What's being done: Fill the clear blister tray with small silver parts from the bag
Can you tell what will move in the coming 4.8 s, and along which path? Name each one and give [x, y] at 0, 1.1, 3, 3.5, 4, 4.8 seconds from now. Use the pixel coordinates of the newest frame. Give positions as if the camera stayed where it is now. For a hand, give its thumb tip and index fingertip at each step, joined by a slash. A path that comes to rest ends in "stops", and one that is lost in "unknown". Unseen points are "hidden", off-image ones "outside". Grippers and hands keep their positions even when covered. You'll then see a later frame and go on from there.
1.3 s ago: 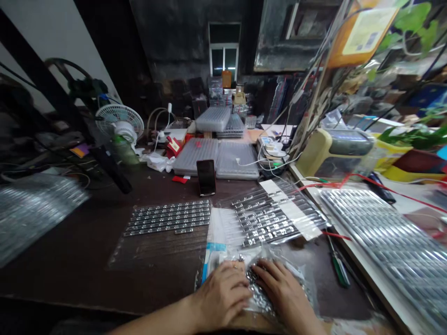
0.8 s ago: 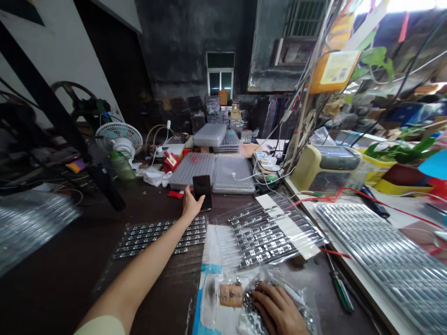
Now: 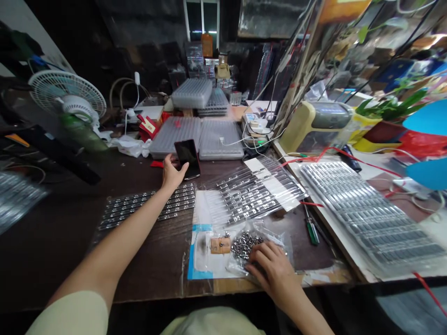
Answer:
right hand: [249, 261]/[250, 261] [240, 280]/[232, 278] [250, 253]/[245, 246] [244, 251]/[240, 248] [232, 247]/[231, 247] [221, 242]/[216, 241]

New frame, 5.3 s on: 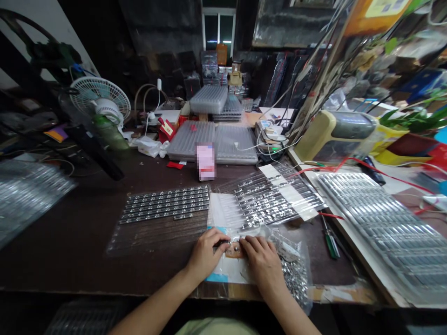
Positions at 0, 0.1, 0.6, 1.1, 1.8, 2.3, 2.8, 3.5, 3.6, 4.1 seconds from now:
small silver part: [230, 241] [230, 241] [229, 242] [235, 246] [236, 249] [229, 236] [230, 234] [245, 252] [244, 251] hidden
left hand: [227, 243]/[231, 241] [227, 242]/[231, 241] [227, 243]/[231, 241] [232, 244]/[237, 243] [233, 250]/[241, 247] [226, 236]/[231, 236] [229, 236]/[234, 235] [244, 254]/[248, 251] [245, 255]/[249, 252] [196, 212]/[198, 212]
right hand: [247, 246]/[239, 239] [246, 245]/[239, 238] [241, 244]/[237, 242] [251, 251]/[247, 253] [252, 250]/[247, 249] [239, 248]/[234, 244] [249, 250]/[247, 252] [258, 253]/[254, 252] [257, 253]/[254, 251] [237, 248]/[234, 247]

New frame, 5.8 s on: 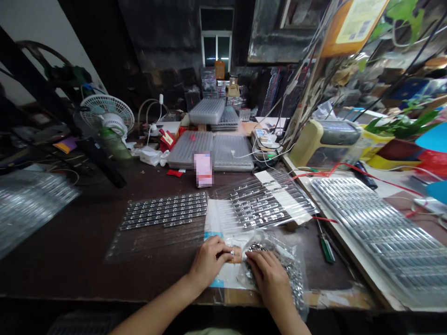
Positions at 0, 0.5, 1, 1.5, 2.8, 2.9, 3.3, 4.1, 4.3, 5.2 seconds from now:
small silver part: [232, 253] [226, 242] [227, 242] [238, 249] hidden hidden hidden hidden hidden hidden
small silver part: hidden hidden hidden hidden hidden hidden hidden [228, 249] [231, 252] [224, 240]
left hand: [231, 254]/[234, 252] [224, 243]/[228, 242] [225, 243]/[229, 243] [236, 248]/[239, 247] [192, 218]/[195, 216] [202, 212]/[206, 212] [234, 190]/[234, 192] [227, 246]/[230, 245] [230, 252]/[235, 251] [224, 240]/[226, 240]
right hand: [251, 259]/[246, 256] [232, 252]/[230, 253] [247, 257]/[237, 247] [258, 261]/[253, 258] [233, 251]/[230, 252] [233, 251]/[229, 251] [247, 256]/[237, 246] [258, 255]/[253, 250] [258, 255]/[254, 252] [232, 252]/[228, 249]

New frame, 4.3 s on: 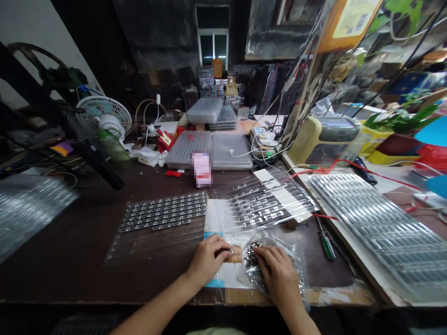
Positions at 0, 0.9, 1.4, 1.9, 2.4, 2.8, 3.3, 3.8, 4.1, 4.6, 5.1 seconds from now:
small silver part: [231, 251] [224, 240] [227, 237] hidden hidden hidden hidden hidden hidden hidden hidden
small silver part: hidden hidden hidden hidden hidden hidden hidden [226, 243] [232, 251] [231, 250] [226, 239]
left hand: [230, 251]/[235, 250] [223, 240]/[226, 240] [225, 239]/[229, 239] [242, 257]/[244, 254] [235, 246]/[239, 245] [194, 217]/[196, 217] [234, 195]/[234, 196] [226, 245]/[230, 242] [231, 252]/[236, 250] [230, 249]/[234, 248] [226, 240]/[229, 240]
right hand: [258, 254]/[254, 251] [232, 251]/[228, 249] [263, 262]/[253, 256] [260, 257]/[255, 252] [248, 253]/[248, 254] [233, 251]/[230, 250] [259, 259]/[248, 248] [261, 258]/[257, 253] [266, 256]/[259, 248] [242, 252]/[241, 254] [246, 254]/[239, 245]

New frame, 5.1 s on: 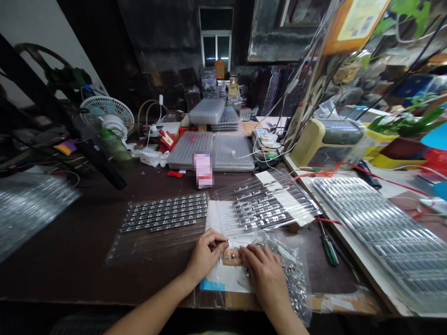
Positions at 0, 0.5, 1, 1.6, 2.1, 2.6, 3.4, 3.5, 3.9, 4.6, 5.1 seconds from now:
left hand: [227, 242]/[230, 243] [244, 259]/[247, 257] [240, 255]/[244, 254] [197, 219]/[199, 215] [230, 200]/[222, 192] [225, 200]/[221, 192] [226, 201]/[222, 193] [225, 201]/[222, 193] [227, 201]/[223, 193] [222, 195]/[224, 197] [218, 201]/[221, 199]
right hand: [247, 257]/[240, 248] [261, 263]/[258, 260] [264, 261]/[257, 253] [232, 255]/[229, 254] [307, 192]/[305, 187] [311, 179]/[307, 170] [313, 173]/[309, 163] [312, 172]/[309, 162] [311, 185]/[307, 178] [261, 262]/[257, 258] [262, 258]/[257, 257]

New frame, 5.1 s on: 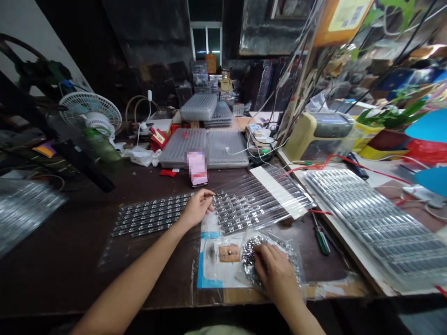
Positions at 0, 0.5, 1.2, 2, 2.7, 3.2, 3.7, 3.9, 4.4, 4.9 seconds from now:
small silver part: [214, 195] [216, 251] [230, 253] [222, 238] hidden hidden hidden hidden hidden hidden
small silver part: hidden hidden hidden hidden hidden hidden hidden hidden [215, 203] [229, 252]
left hand: [212, 199]/[216, 196] [216, 251]/[221, 247] [231, 253]/[233, 252] [221, 237]/[224, 237] [239, 256]/[242, 255] [223, 233]/[225, 231] [187, 218]/[189, 216] [206, 200]/[208, 201] [211, 206]/[217, 204] [228, 252]/[233, 250]
right hand: [258, 253]/[254, 252] [250, 260]/[244, 258] [250, 262]/[243, 258] [254, 257]/[241, 247] [258, 256]/[255, 253] [256, 256]/[251, 250] [230, 251]/[227, 251] [234, 251]/[228, 247] [259, 257]/[254, 253] [260, 255]/[254, 250]

